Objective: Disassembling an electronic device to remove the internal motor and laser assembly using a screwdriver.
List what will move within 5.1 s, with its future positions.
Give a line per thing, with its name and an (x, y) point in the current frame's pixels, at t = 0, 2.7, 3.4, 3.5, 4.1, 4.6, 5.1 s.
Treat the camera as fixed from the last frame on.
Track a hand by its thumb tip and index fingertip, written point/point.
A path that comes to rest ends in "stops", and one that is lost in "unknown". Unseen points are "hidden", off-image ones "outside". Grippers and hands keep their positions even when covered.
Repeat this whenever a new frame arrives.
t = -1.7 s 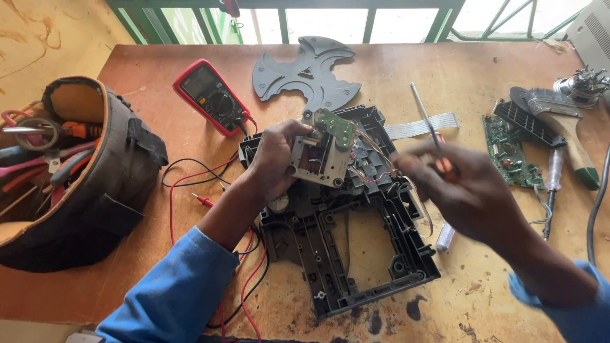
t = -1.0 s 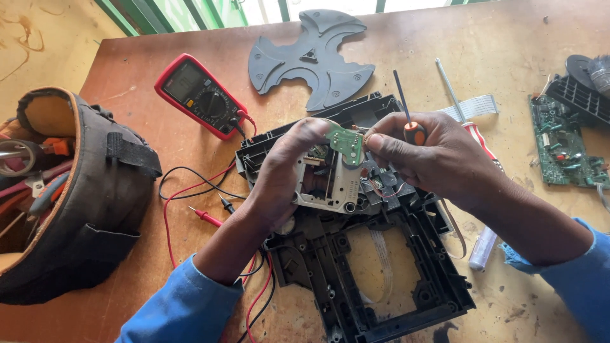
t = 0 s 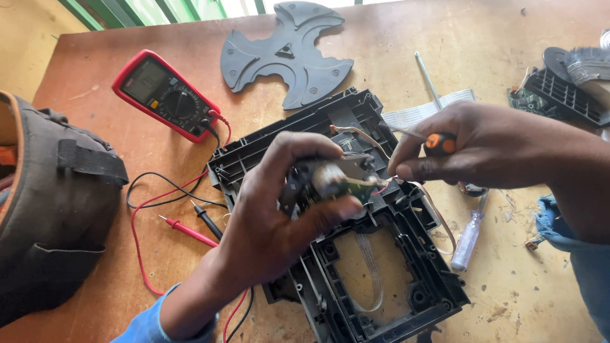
motor and laser assembly with green board: (324, 186) (367, 259) (316, 231) (321, 227) (319, 159) (275, 105) (275, 104)
orange and black screwdriver: (435, 143) (422, 125) (434, 193) (429, 166) (473, 119) (454, 158) (423, 164)
left hand: (355, 206)/(334, 157) (338, 289)/(373, 275) (351, 259)/(303, 197) (351, 251)/(305, 195) (350, 178)/(310, 130) (302, 105)/(264, 89) (297, 103)/(258, 85)
right hand: (402, 179)/(393, 182) (385, 166)/(393, 140) (402, 214)/(408, 212) (402, 194)/(399, 200) (432, 141)/(415, 157) (428, 179)/(425, 189) (393, 172)/(403, 174)

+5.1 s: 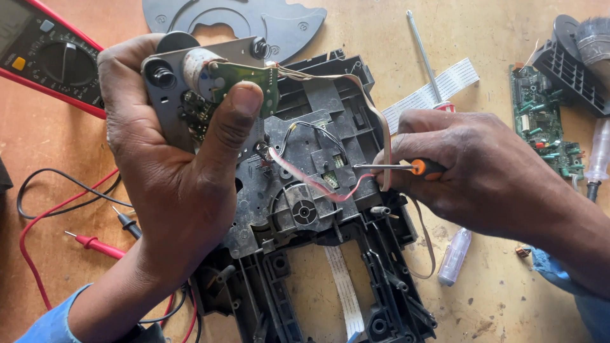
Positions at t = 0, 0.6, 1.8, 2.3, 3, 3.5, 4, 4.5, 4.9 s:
motor and laser assembly with green board: (212, 91) (217, 96) (287, 115) (279, 120) (281, 115) (240, 87) (230, 81) (209, 111) (208, 124)
orange and black screwdriver: (419, 169) (437, 123) hidden hidden (416, 226) (477, 141) (507, 147) stops
clear-handled tester screwdriver: (456, 255) (456, 255) (456, 255) (456, 255) (456, 255) (456, 255) (456, 255) (522, 274) (502, 197)
left hand: (249, 91)/(182, 56) (255, 103)/(184, 57) (308, 158)/(269, 87) (301, 165)/(269, 94) (300, 152)/(267, 83) (282, 103)/(226, 53) (271, 95)/(219, 20) (211, 68)/(209, 83) (303, 95)/(278, 73)
right hand: (382, 177)/(394, 180) (387, 130)/(386, 137) (457, 199)/(416, 163) (444, 205)/(405, 167) (420, 216)/(402, 163) (482, 138)/(480, 94) (456, 229)/(465, 222) (515, 259)/(492, 261) (463, 244)/(460, 183)

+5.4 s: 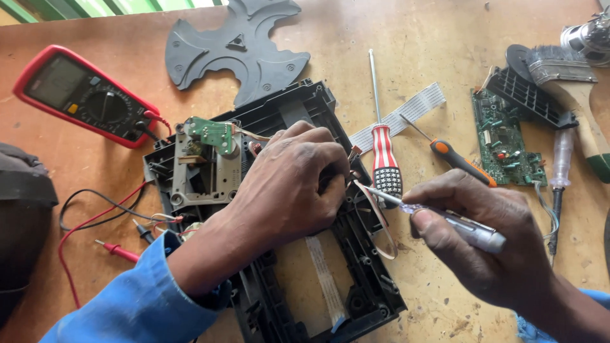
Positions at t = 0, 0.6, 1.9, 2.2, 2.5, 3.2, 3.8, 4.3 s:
clear-handled tester screwdriver: (448, 221) (406, 246) (401, 232) (406, 232) (408, 231) (422, 237) (389, 229) (401, 230)
left hand: (345, 177)/(341, 185) (356, 177)/(342, 176) (352, 165)/(336, 174) (357, 173)/(341, 175) (349, 161)/(342, 170) (326, 167)/(333, 165) (342, 168)/(336, 167) (346, 149)/(335, 170)
right hand: (421, 216)/(407, 204) (390, 246)/(382, 226) (386, 241)/(374, 221) (386, 239)/(376, 217) (387, 235)/(377, 215) (401, 239)/(391, 223) (387, 249)/(365, 228) (389, 239)/(372, 227)

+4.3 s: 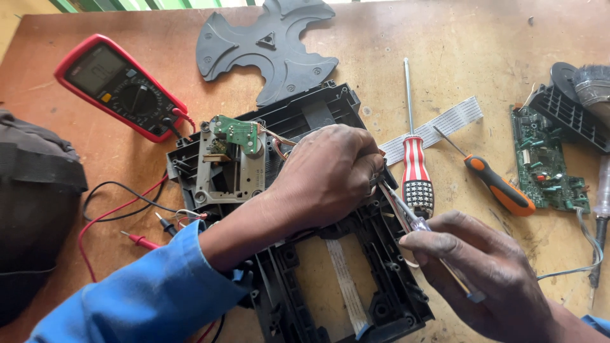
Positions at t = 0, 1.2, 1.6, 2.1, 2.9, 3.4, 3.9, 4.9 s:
clear-handled tester screwdriver: (434, 246) (440, 245) (434, 245) (428, 247) (458, 236) (435, 237) (433, 231) (426, 247)
left hand: (380, 157)/(365, 178) (380, 177)/(393, 185) (379, 173)/(367, 177) (378, 169)/(367, 182) (327, 123)/(318, 155) (363, 172)/(360, 170) (352, 176)/(354, 176) (379, 169)/(371, 173)
right hand: (419, 254)/(403, 241) (427, 255)/(407, 244) (423, 257)/(403, 246) (417, 259)/(400, 250) (450, 248)/(423, 231) (423, 244)/(405, 224) (424, 244)/(405, 224) (406, 254)/(391, 232)

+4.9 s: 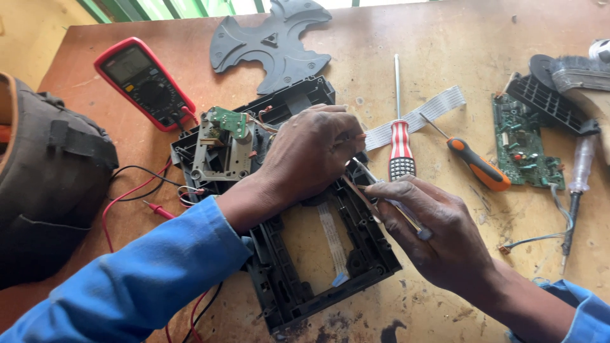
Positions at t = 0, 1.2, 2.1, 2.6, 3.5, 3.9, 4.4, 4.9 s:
clear-handled tester screwdriver: (396, 203) (388, 210) (405, 209) (397, 200) (472, 178) (398, 170) (398, 158) (454, 136)
left hand: (361, 143)/(356, 147) (346, 164)/(352, 135) (370, 160)/(370, 164) (369, 146)/(368, 147) (376, 162)/(374, 168) (367, 155)/(374, 160) (361, 162)/(373, 159) (360, 144)/(358, 140)
right hand: (379, 209)/(367, 192) (376, 214)/(366, 205) (383, 210)/(373, 200) (387, 209)/(375, 198) (453, 172)/(443, 173) (370, 166)/(374, 158) (372, 154)/(377, 165) (404, 129)/(397, 147)

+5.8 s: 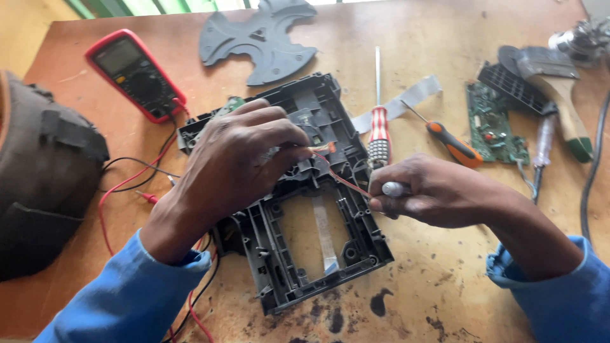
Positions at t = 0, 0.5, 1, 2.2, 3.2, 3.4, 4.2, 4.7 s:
motor and laser assembly with green board: (232, 105) (232, 105) (224, 127) (151, 89) (140, 111) (180, 150) (209, 214) (220, 220)
clear-handled tester screwdriver: (394, 190) (495, 112) (457, 122) (382, 218) (370, 197) (391, 181) (302, 3) (283, 11)
black plastic disc player chassis: (291, 191) (291, 191) (291, 191) (291, 191) (309, 152) (324, 141) (299, 142) (299, 142)
grey three-armed plastic plate: (258, 35) (258, 35) (258, 35) (258, 35) (258, 35) (258, 35) (242, 19) (256, 20)
left hand: (315, 149)/(299, 149) (237, 94)/(243, 99) (242, 156)/(225, 102) (185, 122)/(84, 34) (177, 143)/(83, 46) (201, 179)/(157, 93) (202, 236)/(217, 189) (209, 248)/(229, 196)
right hand: (373, 203)/(384, 209) (439, 138)/(439, 132) (422, 124)/(432, 108) (325, 284)/(299, 255) (309, 242)/(314, 235) (327, 228)/(333, 226) (271, 44)/outside (278, 42)/(289, 3)

